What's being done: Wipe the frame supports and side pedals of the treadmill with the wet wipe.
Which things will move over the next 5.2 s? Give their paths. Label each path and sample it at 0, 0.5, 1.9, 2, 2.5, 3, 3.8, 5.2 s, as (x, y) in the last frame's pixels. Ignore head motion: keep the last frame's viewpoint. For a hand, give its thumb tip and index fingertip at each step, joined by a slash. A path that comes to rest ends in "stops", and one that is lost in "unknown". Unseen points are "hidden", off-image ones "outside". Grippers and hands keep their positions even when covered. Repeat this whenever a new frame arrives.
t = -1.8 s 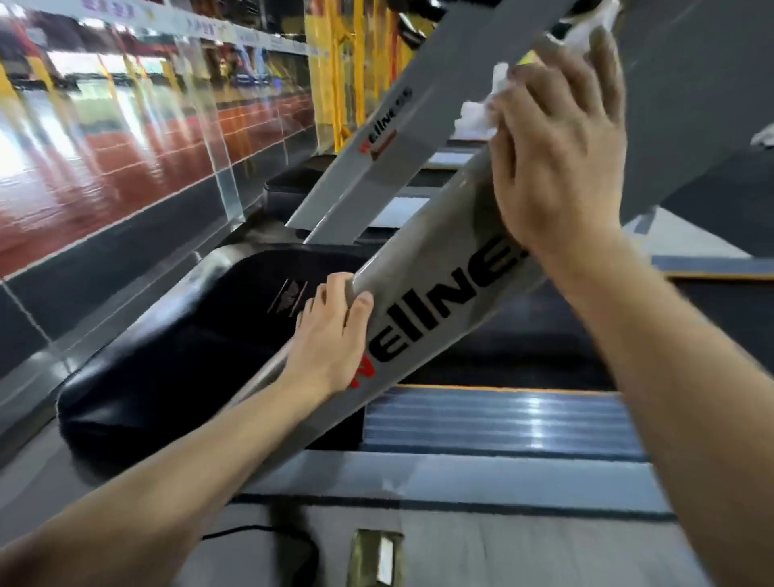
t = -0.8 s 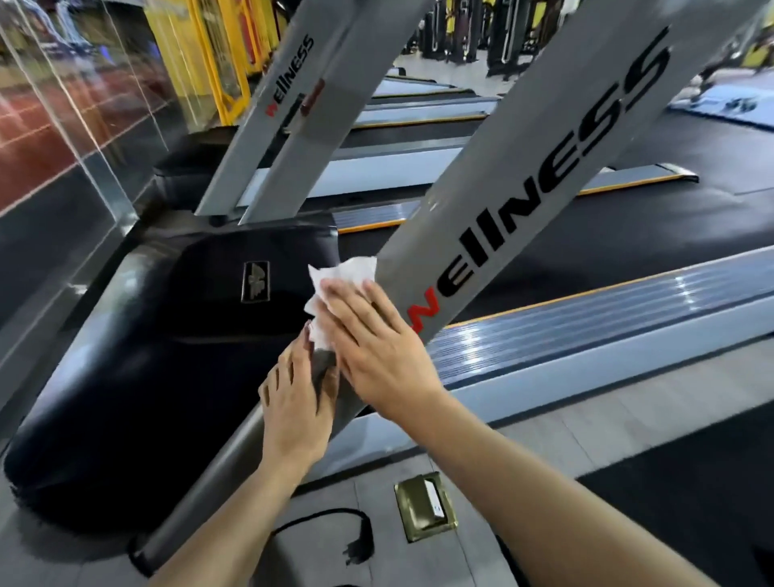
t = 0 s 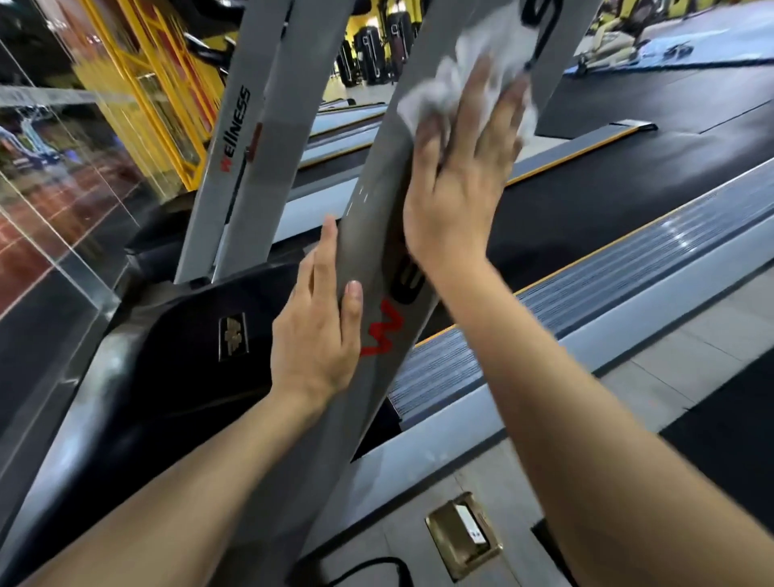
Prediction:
white wet wipe: (474, 75) (421, 259) (269, 358) (250, 392) (350, 237) (358, 300) (383, 367) (274, 349)
left hand: (351, 275)/(327, 217) (354, 281)/(333, 223) (255, 493)/(241, 459) (257, 491)/(241, 459) (241, 461)/(257, 448) (266, 408)/(282, 373) (268, 405)/(281, 372) (281, 425)/(267, 385)
right hand: (440, 121)/(494, 77) (391, 291)/(439, 252) (281, 383)/(289, 369) (276, 431)/(267, 404) (368, 285)/(349, 241) (346, 340)/(378, 294) (359, 392)/(408, 364) (276, 348)/(316, 326)

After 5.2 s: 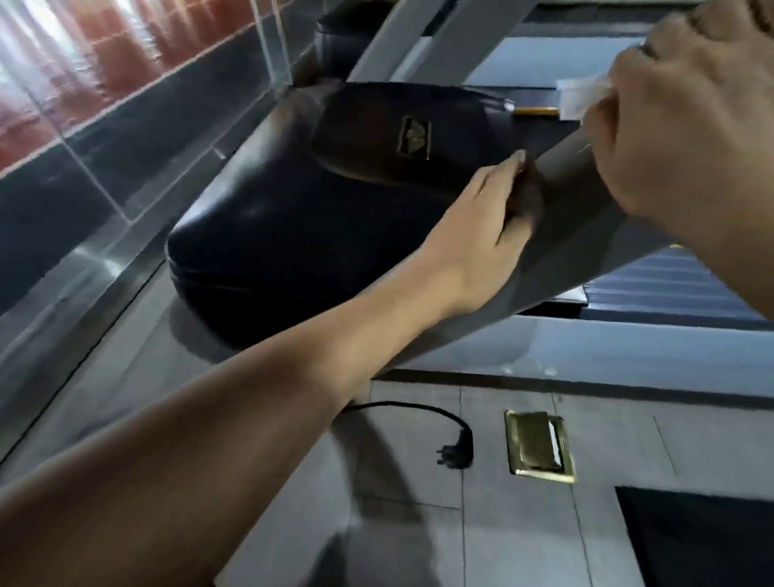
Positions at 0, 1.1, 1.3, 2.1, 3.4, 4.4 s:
white wet wipe: (583, 97) (342, 299) (317, 323) (280, 353) (720, 170) (433, 287)
left hand: (522, 208)/(517, 157) (262, 327)/(291, 283) (218, 339)/(245, 294) (224, 345)/(247, 298) (440, 264)/(455, 204) (339, 293)/(378, 273)
right hand: (609, 84)/(664, 88) (350, 343)/(340, 306) (326, 360)/(319, 330) (294, 387)/(272, 361) (636, 174)/(735, 166) (395, 264)/(478, 294)

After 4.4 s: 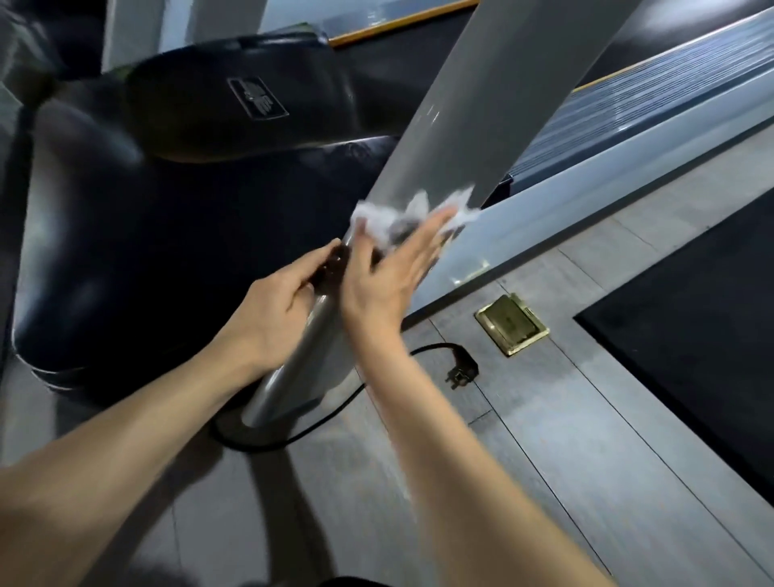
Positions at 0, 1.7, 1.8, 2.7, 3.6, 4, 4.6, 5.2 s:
white wet wipe: (409, 219) hidden (277, 415) (256, 411) (380, 276) (463, 154) (373, 309) (384, 306)
left hand: (306, 284)/(335, 241) (285, 339)/(316, 288) (269, 349)/(302, 308) (220, 475)/(227, 436) (303, 278)/(320, 242) (359, 219)/(376, 170) (360, 228)/(374, 174) (363, 226)/(372, 173)

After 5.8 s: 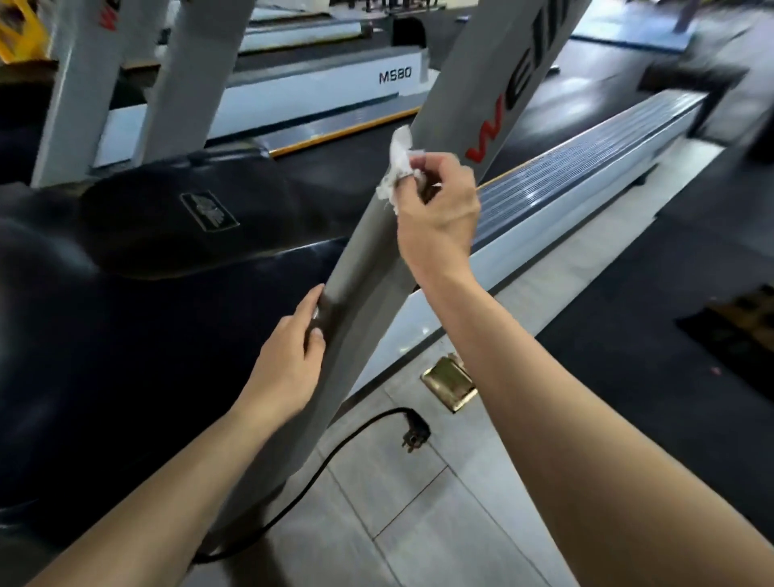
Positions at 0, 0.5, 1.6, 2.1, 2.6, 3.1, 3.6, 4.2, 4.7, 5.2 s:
white wet wipe: (402, 169) (505, 220) (427, 223) (422, 223) (411, 225) (425, 251) (426, 250) (429, 227) (410, 245) (438, 246)
left hand: (321, 324)/(321, 280) (422, 240)/(416, 176) (417, 240)/(416, 174) (482, 284)/(455, 250) (471, 292)/(436, 256) (468, 295)/(437, 256) (467, 299)/(437, 256) (470, 283)/(439, 249) (470, 283)/(438, 249) (475, 290)/(441, 248)
right hand: (413, 178)/(412, 165) (510, 224)/(509, 217) (443, 225)/(429, 223) (443, 219)/(431, 222) (429, 231)/(414, 230) (445, 259)/(425, 254) (447, 257)/(429, 256) (446, 222)/(440, 229) (429, 251)/(413, 247) (453, 249)/(436, 249)

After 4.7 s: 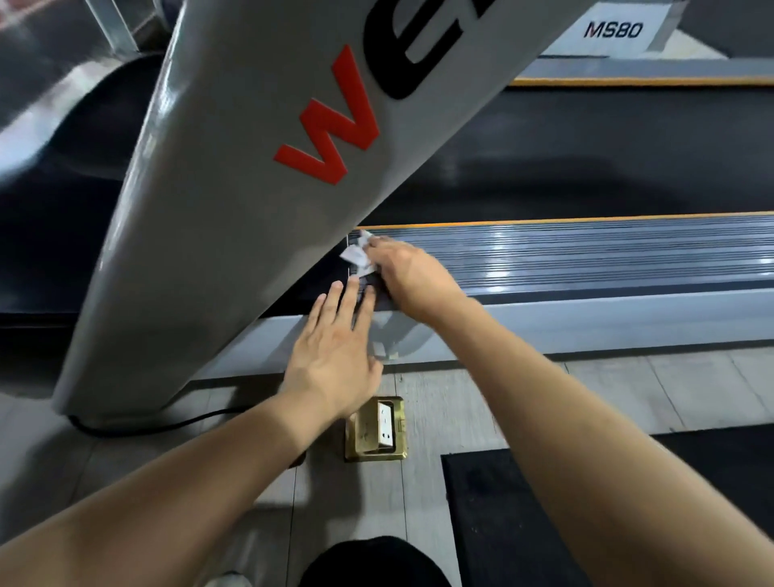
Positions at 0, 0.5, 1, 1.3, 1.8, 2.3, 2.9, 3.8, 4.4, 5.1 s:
white wet wipe: (360, 254) (374, 274) (385, 279) (546, 267) (438, 271) (588, 251) (613, 264) (598, 214) (602, 224) (750, 224)
left hand: (380, 345)/(366, 279) (384, 356)/(371, 280) (386, 355)/(372, 283) (420, 347)/(429, 282) (435, 344)/(435, 286) (491, 297)/(481, 249) (500, 297)/(470, 253) (555, 294)/(519, 259) (599, 276)/(562, 248) (659, 270)/(632, 234)
right hand: (378, 273)/(367, 259) (388, 289)/(374, 277) (406, 304)/(398, 280) (563, 293)/(551, 272) (447, 297)/(438, 277) (597, 279)/(588, 267) (627, 288)/(614, 269) (622, 233)/(606, 214) (635, 240)/(592, 225) outside/(761, 213)

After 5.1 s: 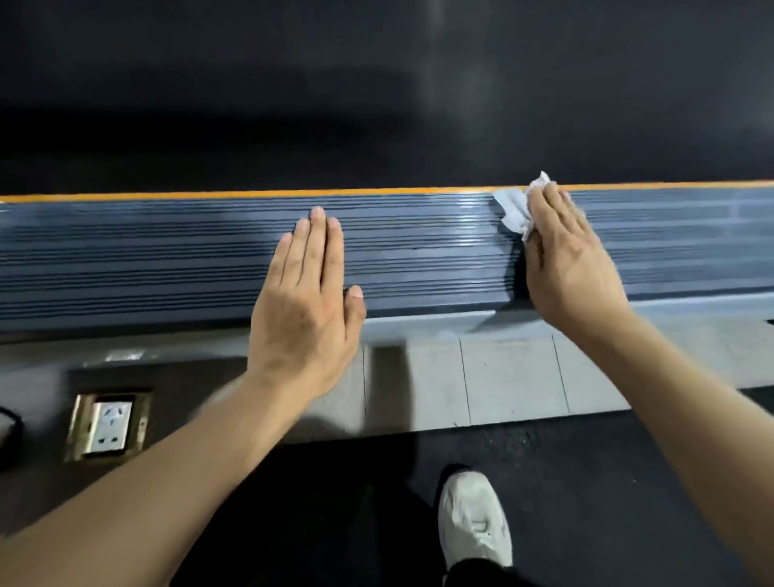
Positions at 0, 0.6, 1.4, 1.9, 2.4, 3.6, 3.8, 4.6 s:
white wet wipe: (521, 206) (338, 210) (382, 258) (374, 291) (523, 270) (620, 206) (523, 216) (492, 210)
left hand: (350, 283)/(326, 224) (347, 283)/(322, 227) (348, 286)/(316, 227) (329, 308)/(311, 246) (346, 303)/(329, 248) (491, 306)/(475, 241) (497, 317)/(477, 246) (521, 326)/(483, 245)
right hand: (542, 229)/(541, 188) (371, 238)/(356, 192) (425, 290)/(397, 247) (417, 313)/(394, 274) (548, 306)/(544, 255) (619, 238)/(622, 210) (550, 245)/(520, 235) (512, 227)/(488, 212)

